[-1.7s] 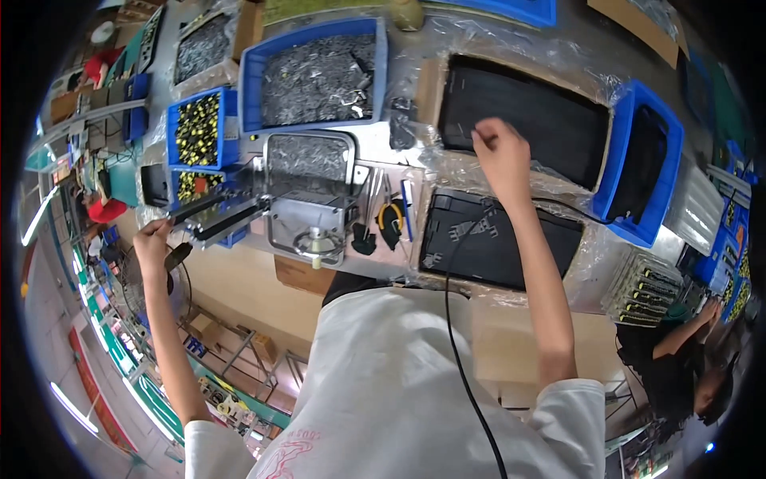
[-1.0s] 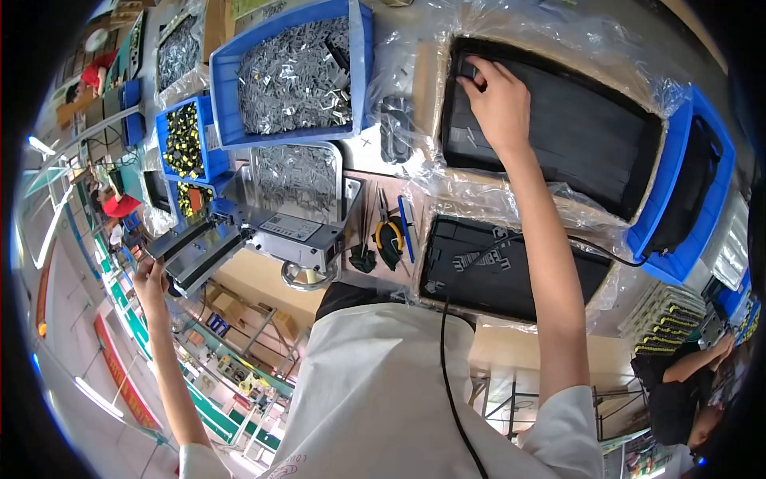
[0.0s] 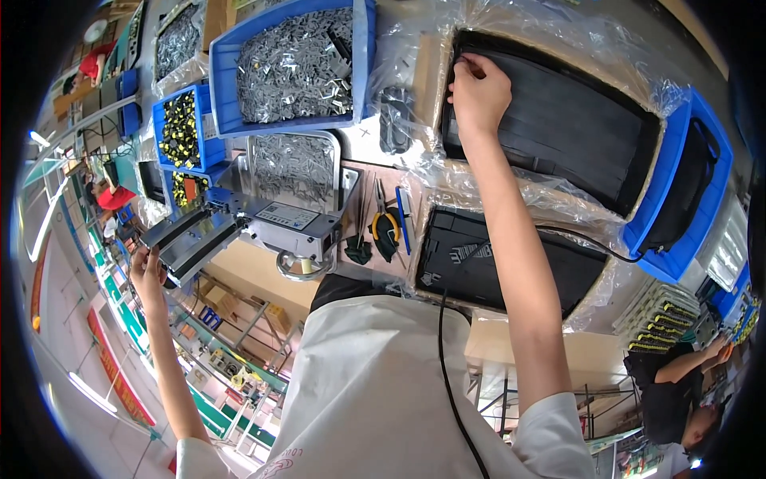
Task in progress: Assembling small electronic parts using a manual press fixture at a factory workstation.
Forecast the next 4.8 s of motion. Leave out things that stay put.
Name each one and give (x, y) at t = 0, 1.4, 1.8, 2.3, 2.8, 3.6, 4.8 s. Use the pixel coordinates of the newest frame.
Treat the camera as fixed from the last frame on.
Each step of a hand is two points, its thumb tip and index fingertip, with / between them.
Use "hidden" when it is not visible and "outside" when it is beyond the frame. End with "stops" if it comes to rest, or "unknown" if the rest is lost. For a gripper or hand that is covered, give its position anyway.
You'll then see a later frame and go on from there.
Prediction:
small stack of dark metal laminations: (462, 65) (415, 205) (402, 403) (402, 454) (394, 455) (393, 452) (392, 466)
left hand: (152, 247)/(153, 249) (288, 333)/(293, 325) (387, 401)/(395, 391) (391, 456)/(395, 451) (383, 456)/(382, 450) (383, 453)/(381, 449) (386, 472)/(386, 464)
right hand: (459, 61)/(461, 56) (421, 243)/(410, 182) (406, 416)/(408, 404) (409, 459)/(414, 448) (397, 465)/(405, 454) (395, 443)/(385, 459) (388, 460)/(379, 466)

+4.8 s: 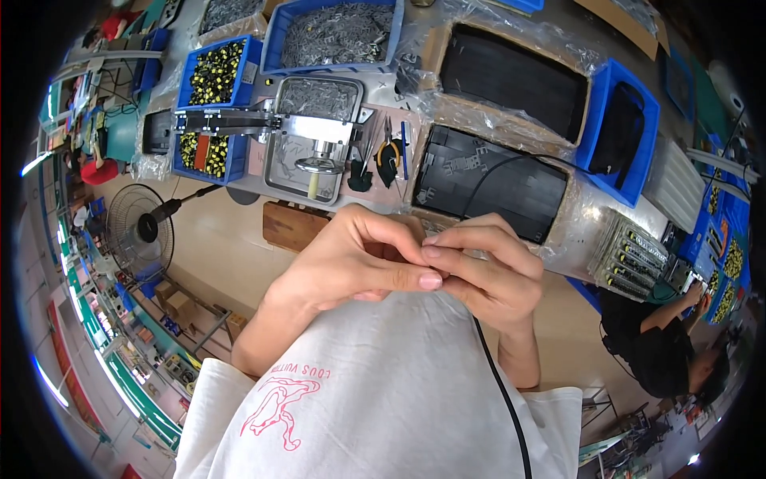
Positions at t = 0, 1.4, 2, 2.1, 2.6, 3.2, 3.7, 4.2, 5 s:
small stack of dark metal laminations: (438, 269) (403, 274) (410, 271) (409, 271) (391, 280) (375, 290) (371, 292) (343, 274) (231, 228)
left hand: (432, 282)/(429, 272) (395, 277)/(398, 268) (399, 276)/(404, 271) (401, 275)/(406, 271) (381, 274)/(386, 272) (365, 287)/(368, 288) (362, 292)/(362, 290) (343, 279)/(340, 267) (225, 231)/(235, 226)
right hand: (426, 283)/(429, 249) (399, 293)/(402, 255) (402, 285)/(408, 247) (401, 288)/(408, 249) (384, 299)/(388, 264) (375, 302)/(372, 271) (372, 307)/(370, 276) (347, 284)/(337, 258) (244, 239)/(221, 211)

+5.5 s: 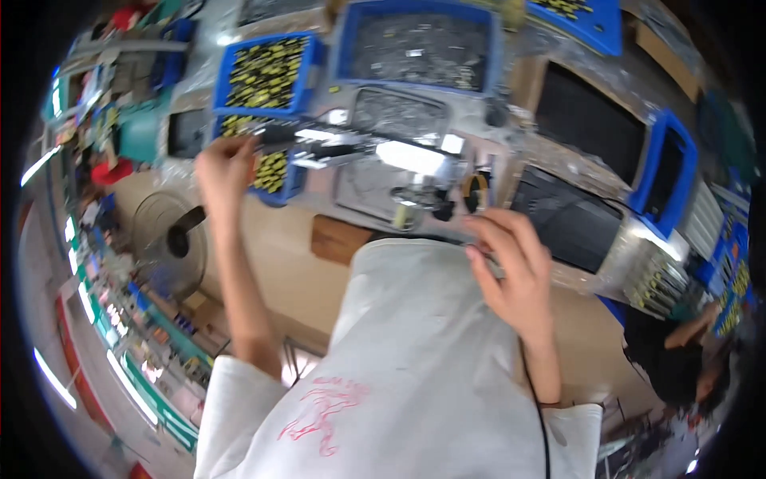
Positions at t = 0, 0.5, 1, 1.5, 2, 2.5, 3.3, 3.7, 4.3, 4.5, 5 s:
small stack of dark metal laminations: (256, 143) (225, 158) hidden hidden hidden hidden hidden hidden hidden hidden hidden
thin bunch of dark metal strips: hidden hidden hidden hidden hidden hidden hidden (582, 159) (588, 156) (592, 150) (517, 238)
left hand: (250, 140)/(244, 142) (221, 153)/(222, 155) (198, 174)/(198, 180) (343, 152)/(341, 128) (468, 211)/(474, 200) (473, 215)/(478, 207) (474, 215)/(477, 210) (473, 218)/(476, 213) (474, 222)/(479, 213) (481, 223)/(487, 214) (502, 243)/(504, 234)
right hand: (474, 249)/(472, 223) (589, 198)/(587, 184) (612, 153)/(610, 144) (580, 160)/(581, 145) (584, 159)/(587, 143) (586, 163)/(590, 152) (584, 164)/(586, 157) (587, 162)/(585, 154) (590, 160)/(590, 154) (591, 151)/(592, 145) (531, 239)/(531, 225)

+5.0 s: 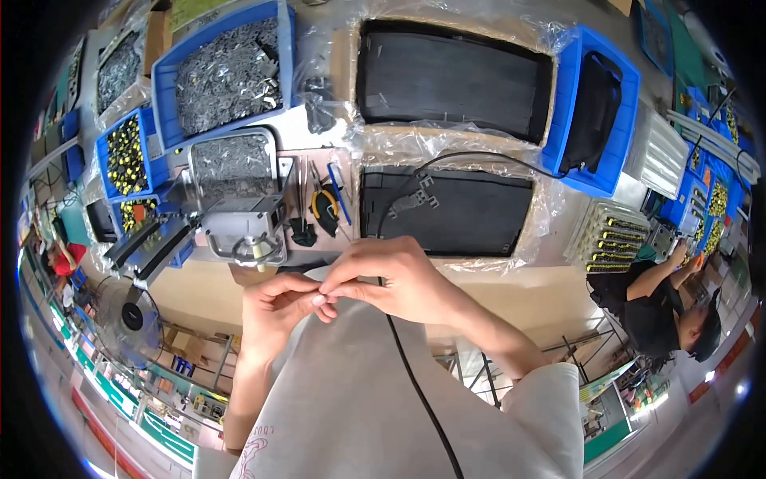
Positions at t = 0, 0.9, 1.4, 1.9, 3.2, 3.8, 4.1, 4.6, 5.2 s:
thin bunch of dark metal strips: (326, 295) (299, 363) hidden hidden hidden hidden hidden hidden hidden
left hand: (317, 298)/(321, 286) (304, 362)/(306, 361) (229, 244)/(231, 242) (245, 266)/(246, 260) (277, 319)/(278, 316) (277, 323)/(279, 319) (278, 322)/(281, 318) (276, 324)/(278, 320) (272, 324)/(273, 317)
right hand: (337, 297)/(327, 286) (307, 383)/(286, 374) (412, 112)/(416, 92) (398, 103)/(388, 87) (383, 74)/(388, 65) (386, 98)/(388, 92) (351, 84)/(354, 78) (381, 102)/(380, 89) (378, 103)/(375, 95)

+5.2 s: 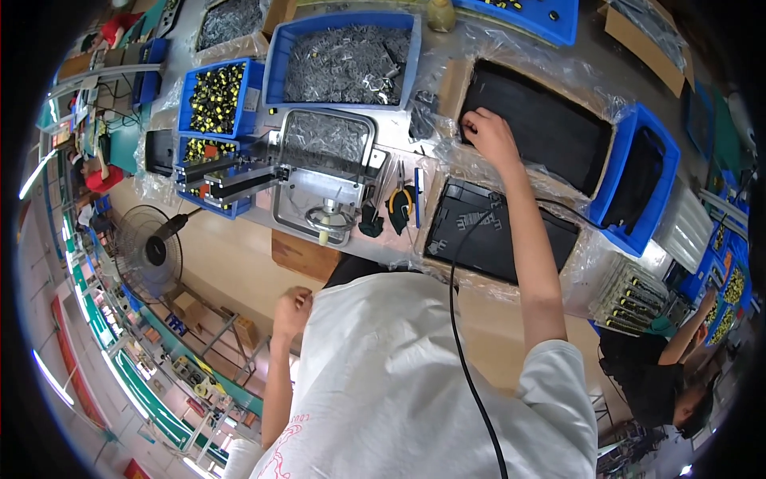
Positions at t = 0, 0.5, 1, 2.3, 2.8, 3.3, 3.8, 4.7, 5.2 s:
small bunch of dark metal strips: (467, 128) (470, 123) (454, 238) (393, 345) (384, 320) (385, 306) (389, 352) (382, 329) (369, 316)
left hand: (306, 299)/(309, 294) (418, 471)/outside outside (392, 350)/(398, 344) (388, 324)/(385, 310) (386, 315)/(385, 299) (380, 354)/(390, 338) (383, 336)/(387, 326) (370, 320)/(370, 314)
right hand: (468, 130)/(467, 122) (472, 128)/(475, 118) (455, 244)/(459, 230) (396, 355)/(389, 343) (400, 333)/(390, 318) (400, 319)/(394, 304) (377, 360)/(378, 344) (392, 339)/(383, 327) (383, 326)/(371, 316)

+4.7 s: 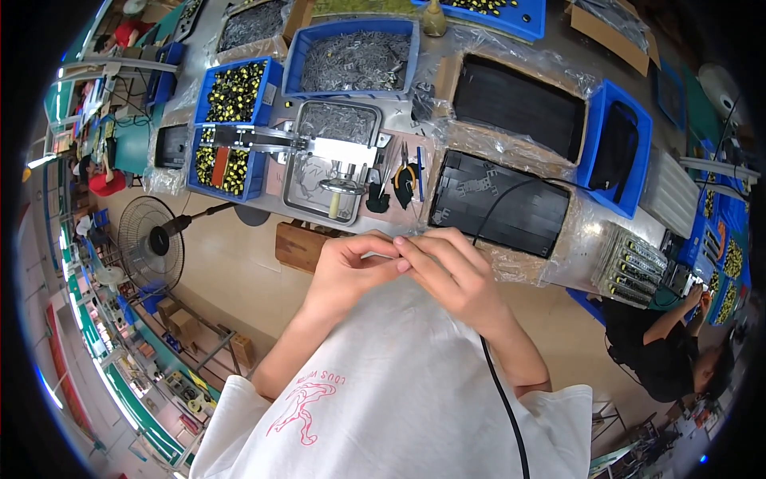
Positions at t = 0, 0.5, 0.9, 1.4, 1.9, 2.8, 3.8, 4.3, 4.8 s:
small bunch of dark metal strips: (401, 255) (387, 248) (273, 197) (211, 135) (210, 136) (211, 143) hidden hidden hidden
left hand: (401, 267)/(405, 255) (387, 257)/(386, 251) (267, 202)/(274, 195) (210, 135)/(209, 140) (207, 136)/(210, 138) (210, 142)/(206, 143) (320, 268)/(317, 266) (450, 209)/(451, 194) (459, 194)/(461, 182)
right hand: (411, 268)/(404, 239) (401, 257)/(391, 234) (415, 246)/(412, 225) (490, 227)/(490, 226) (492, 236)/(492, 233) (493, 228)/(493, 224) (498, 215)/(509, 204) (480, 191)/(496, 183) (479, 190)/(488, 185)

